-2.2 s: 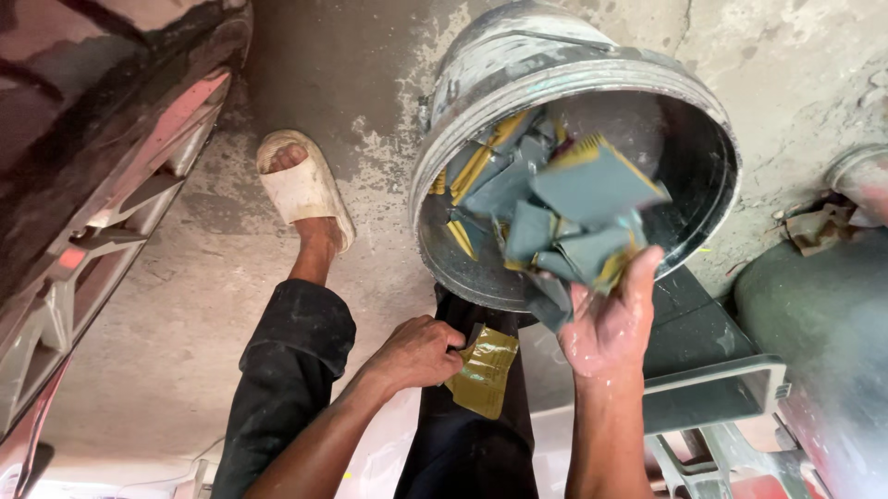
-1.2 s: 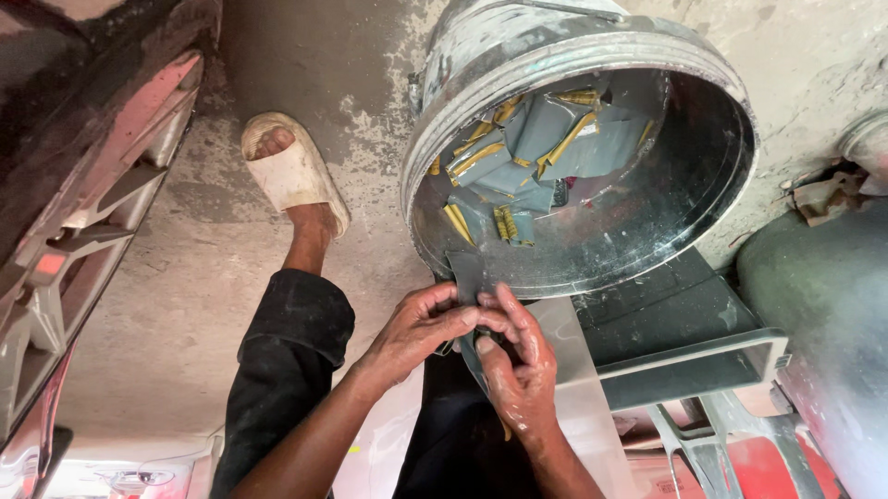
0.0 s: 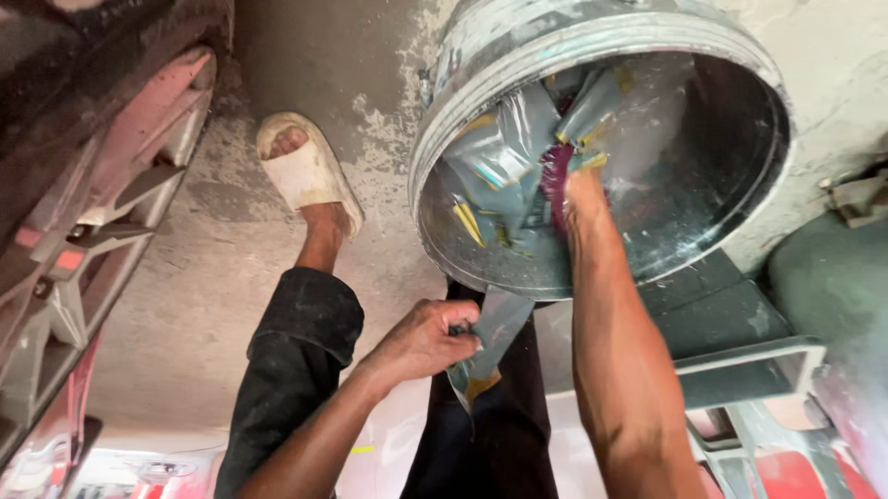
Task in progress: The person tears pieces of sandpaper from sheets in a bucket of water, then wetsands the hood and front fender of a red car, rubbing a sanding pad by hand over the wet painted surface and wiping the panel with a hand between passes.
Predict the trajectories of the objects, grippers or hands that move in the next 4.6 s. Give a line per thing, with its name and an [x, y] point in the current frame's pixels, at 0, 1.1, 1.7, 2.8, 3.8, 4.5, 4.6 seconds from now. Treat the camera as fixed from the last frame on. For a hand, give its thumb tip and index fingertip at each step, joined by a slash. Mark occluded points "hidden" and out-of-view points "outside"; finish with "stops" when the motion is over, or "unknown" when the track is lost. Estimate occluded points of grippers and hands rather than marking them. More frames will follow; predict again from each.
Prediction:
grey sandpaper sheet with yellow backing: [488, 347] [478, 353] [471, 353] [468, 362] [543, 351] [572, 316] [572, 322]
small grey sandpaper piece: hidden hidden hidden hidden [525, 283] [578, 265] [575, 263]
maroon scuff pad: [556, 183] [553, 202] stops
left hand: [478, 342]/[472, 334] [467, 353]/[473, 342] [462, 354]/[467, 346] [469, 348]/[471, 336] [481, 294]/[494, 295] [481, 302]/[494, 260] [481, 299]/[496, 263]
right hand: [552, 146]/[554, 137] [568, 216]/[583, 191] [589, 120]/[593, 117] [491, 283]/[510, 252] [579, 336]/[579, 332] [609, 322]/[611, 319] [610, 323]/[612, 320]

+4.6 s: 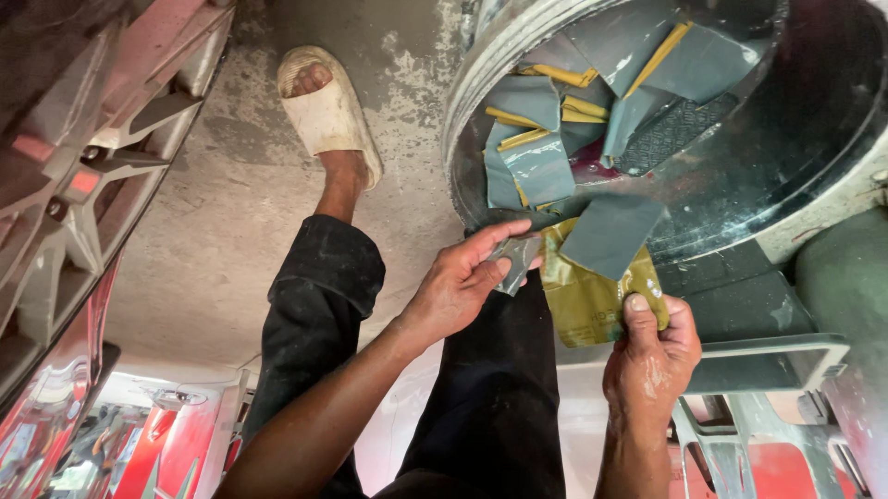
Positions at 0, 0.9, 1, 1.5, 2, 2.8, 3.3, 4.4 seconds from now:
grey sandpaper sheet with yellow backing: [599, 294] [543, 273] [548, 282] [587, 320] [607, 321] [597, 215] [661, 145] hidden
small grey sandpaper piece: [612, 233] [504, 207] [499, 206] [524, 152] [520, 65] [520, 65] hidden hidden
left hand: [508, 262]/[527, 226] [487, 248]/[520, 257] [479, 238]/[512, 251] [525, 191]/[508, 189] [567, 274]/[605, 217] [549, 210]/[553, 188] [569, 119]/[524, 38] [532, 136]/[545, 123]
right hand: [640, 299]/[642, 296] [519, 330]/[520, 307] [534, 344]/[530, 317] [611, 374]/[598, 362] [639, 368]/[645, 360] [648, 204]/[625, 168] [706, 152]/[688, 120] [650, 10]/outside

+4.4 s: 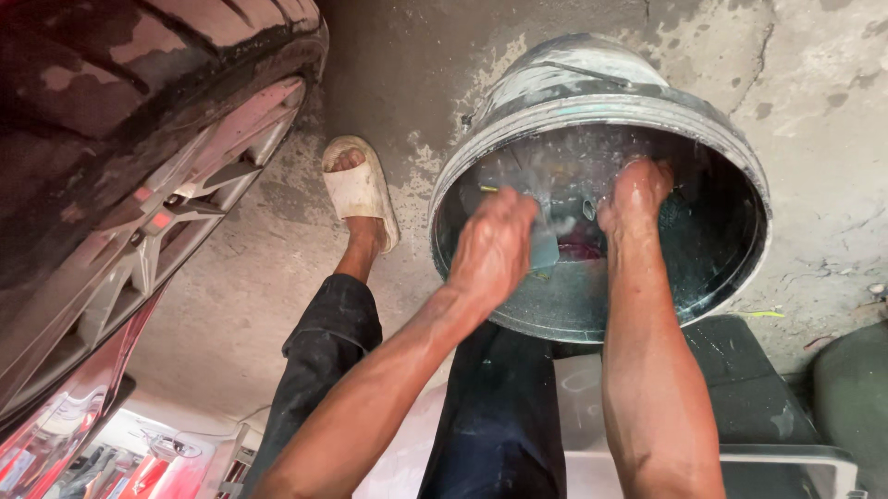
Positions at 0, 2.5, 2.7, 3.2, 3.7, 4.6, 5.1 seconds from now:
grey sandpaper sheet with yellow backing: hidden hidden [536, 403] [592, 180] [505, 131] hidden hidden
left hand: [515, 225]/[526, 216] outside outside [180, 431]/[157, 410] [300, 347]/[277, 321] unknown

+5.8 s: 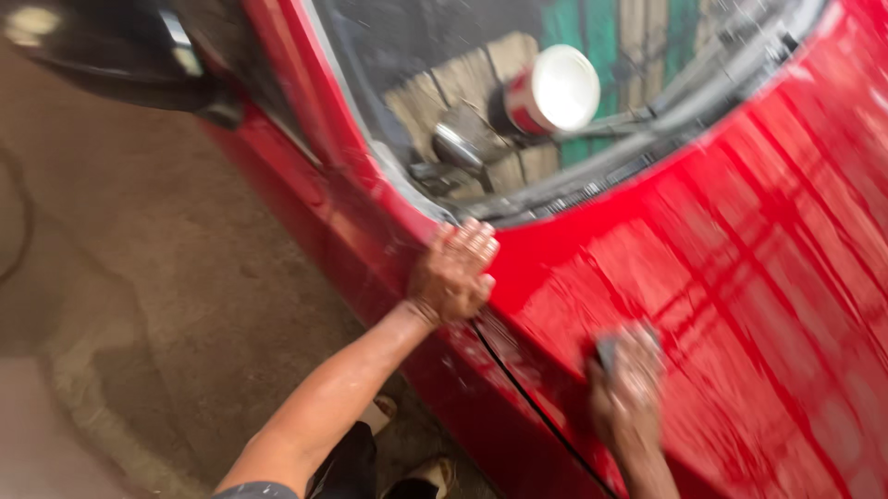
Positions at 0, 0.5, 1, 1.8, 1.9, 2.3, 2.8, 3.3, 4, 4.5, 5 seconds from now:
grey sandpaper sheet with yellow backing: [622, 349] [645, 344] [613, 221] [535, 284] [559, 268] [642, 216] [718, 154] [729, 173] [690, 329] outside [605, 315]
left hand: [487, 278]/[491, 242] [481, 278]/[487, 243] [485, 284]/[490, 249] [489, 285]/[495, 249] [487, 288]/[493, 252] [490, 288]/[496, 251] [489, 291]/[494, 255] [481, 296]/[486, 261] [474, 284]/[477, 251] [472, 281]/[475, 247] [477, 286]/[476, 244]
right hand: [593, 357]/[625, 327] [624, 356]/[633, 331] [586, 243]/[605, 218] [542, 292]/[552, 262] [559, 289]/[563, 257] [630, 219]/[646, 191] [693, 158]/[710, 141] [708, 172]/[730, 160] [661, 342]/[682, 329] outside [590, 343]/[602, 311]

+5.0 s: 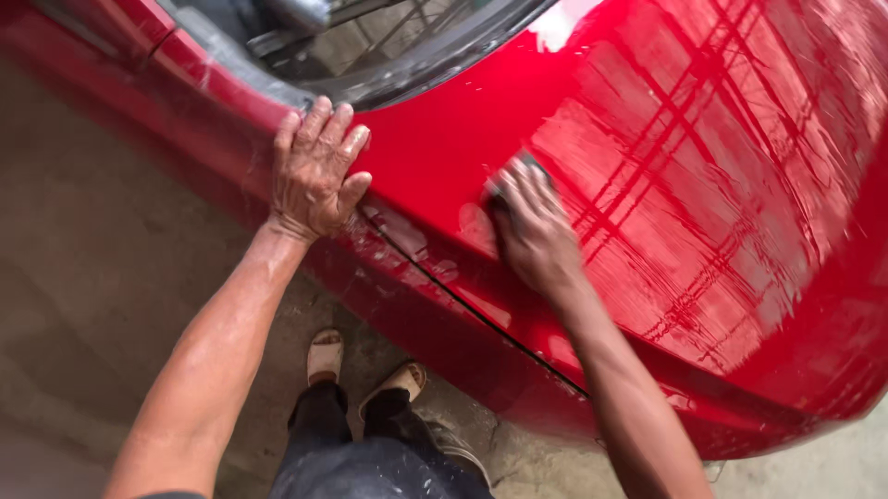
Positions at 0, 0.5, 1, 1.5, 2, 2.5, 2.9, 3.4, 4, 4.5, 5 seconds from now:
grey sandpaper sheet with yellow backing: [519, 186] [420, 165] [454, 198] [454, 185] [546, 46] [608, 23] [578, 61] [639, 218] [488, 219] [419, 166] [454, 196]
left hand: [371, 176]/[363, 128] [323, 157]/[295, 107] [309, 146]/[283, 105] [353, 166]/[351, 126] [351, 170]/[349, 131] [350, 174]/[349, 137] [347, 178]/[346, 140] [328, 173]/[325, 134] [339, 176]/[334, 126] [316, 163]/[299, 114] [311, 156]/[295, 114]
right hand: [508, 217]/[516, 182] [420, 206]/[416, 165] [446, 226]/[441, 187] [442, 216]/[439, 174] [510, 64]/[532, 37] [577, 51]/[589, 27] [560, 92]/[563, 67] [607, 234]/[636, 213] [484, 251]/[478, 217] [419, 204]/[418, 167] [450, 226]/[442, 187]

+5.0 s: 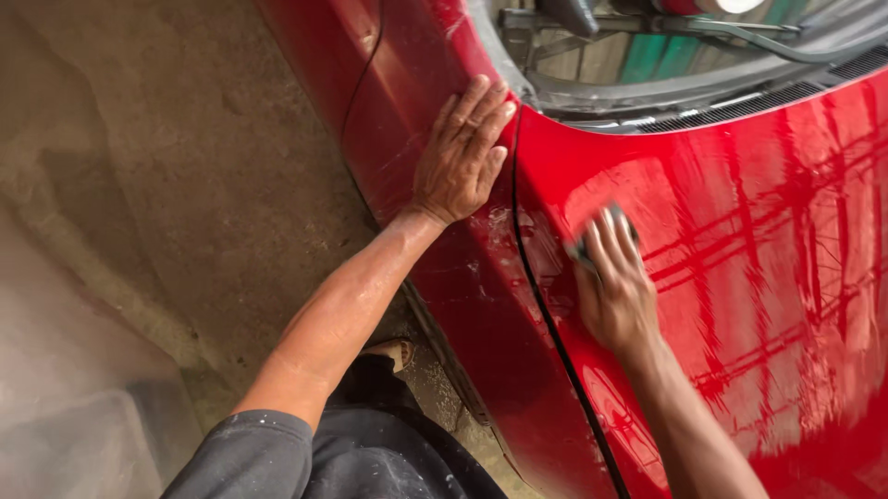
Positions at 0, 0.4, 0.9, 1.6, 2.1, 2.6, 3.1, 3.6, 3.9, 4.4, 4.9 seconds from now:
grey sandpaper sheet with yellow backing: [602, 240] [658, 295] [644, 237] [749, 364] [688, 275] [652, 192] [746, 446] [758, 490] [665, 385] [687, 484] [662, 478]
left hand: [499, 144]/[509, 101] [514, 158]/[524, 114] [521, 171]/[528, 122] [518, 173]/[524, 121] [513, 173]/[520, 123] [499, 171]/[509, 125] [583, 205]/[588, 141] [659, 246]/[674, 180] [664, 246]/[678, 179] [659, 245]/[672, 171] [650, 245]/[661, 164]
right hand: [583, 264]/[594, 226] [626, 297]/[637, 263] [628, 264]/[637, 229] [711, 353]/[736, 321] [673, 298]/[703, 271] [610, 216]/[655, 195] [726, 426]/[750, 431] [749, 466]/[765, 471] [659, 394]/[698, 394] [684, 467]/[709, 493] [662, 474]/[675, 483]

